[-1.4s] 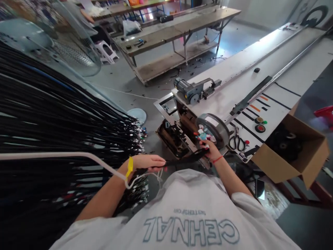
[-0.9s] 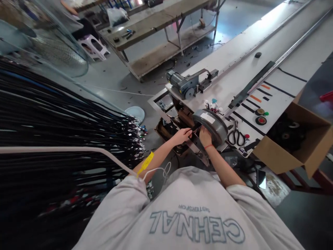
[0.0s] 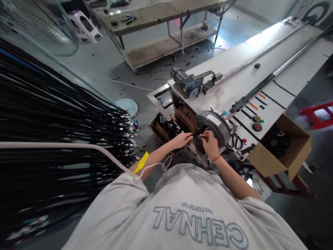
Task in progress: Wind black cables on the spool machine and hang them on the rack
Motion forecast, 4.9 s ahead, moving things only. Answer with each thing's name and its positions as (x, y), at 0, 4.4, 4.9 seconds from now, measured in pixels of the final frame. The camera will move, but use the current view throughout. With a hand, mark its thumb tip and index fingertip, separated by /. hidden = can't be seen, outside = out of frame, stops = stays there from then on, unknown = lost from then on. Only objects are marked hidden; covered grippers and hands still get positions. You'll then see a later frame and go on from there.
black cable harness with connectors: (198, 132) (188, 144) (201, 135)
left hand: (193, 136)/(192, 142) (178, 157)/(177, 160) (198, 142)/(195, 144)
right hand: (203, 138)/(202, 132) (257, 120)/(259, 118) (233, 130)/(228, 128)

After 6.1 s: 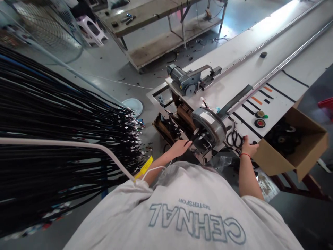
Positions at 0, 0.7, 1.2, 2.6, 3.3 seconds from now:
left hand: (191, 142)/(187, 149) (190, 142)/(186, 149) (188, 144)/(184, 150) (191, 139)/(193, 144) (190, 145)/(188, 148)

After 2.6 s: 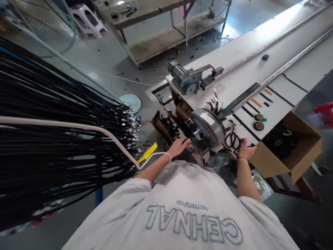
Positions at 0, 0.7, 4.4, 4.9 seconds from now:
black cable harness with connectors: (194, 136) (195, 137) (224, 114) (197, 135)
left hand: (190, 139)/(191, 144) (188, 145)/(186, 148) (73, 106)/(87, 101) (195, 132)/(193, 134)

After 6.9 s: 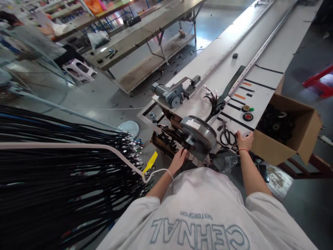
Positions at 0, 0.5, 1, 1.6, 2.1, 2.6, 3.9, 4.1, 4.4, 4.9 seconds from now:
black cable harness with connectors: (188, 144) (188, 143) (188, 149) (191, 144) (192, 141) hidden (191, 143) (189, 143) (191, 146) (211, 114)
left hand: (187, 149)/(187, 154) (187, 146)/(188, 154) (182, 165)/(178, 168) (184, 153)/(184, 159) (187, 145)/(189, 150) unknown

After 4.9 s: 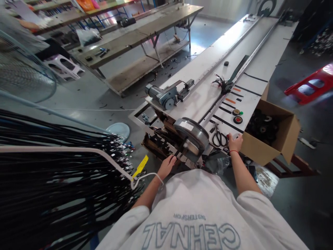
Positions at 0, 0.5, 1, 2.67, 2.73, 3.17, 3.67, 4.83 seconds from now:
black cable harness with connectors: (204, 117) (208, 114) (212, 108) (206, 115) (205, 115) (204, 115) (205, 111) (205, 111)
left hand: (176, 157)/(176, 161) (181, 154)/(181, 159) (190, 144)/(188, 149) (181, 149)/(182, 162) (180, 150)/(182, 163) (186, 159)/(186, 167) (191, 152)/(190, 169) (162, 149)/(163, 154)
right hand: (229, 134)/(239, 134) (227, 126)/(236, 125) (181, 114)/(187, 123) (186, 155)/(185, 149) (183, 155)/(182, 150) (185, 162)/(186, 163) (202, 157)/(203, 164) (209, 141)/(203, 139)

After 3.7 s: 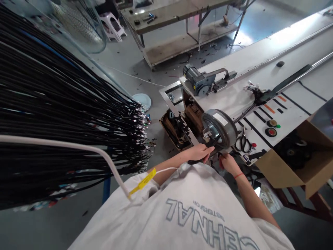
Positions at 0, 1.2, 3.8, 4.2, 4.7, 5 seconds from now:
black tape roll: hidden hidden (234, 146) (209, 139) (204, 136) (203, 139)
left hand: (213, 146)/(206, 160) (181, 132)/(180, 137) (206, 128)/(208, 127) (207, 148)/(211, 122) (208, 150)/(208, 121) (206, 153)/(209, 125)
right hand: (218, 154)/(218, 162) (242, 143)/(232, 138) (239, 142)/(233, 144) (215, 140)/(208, 142) (211, 140)/(206, 132) (208, 142)/(206, 140)

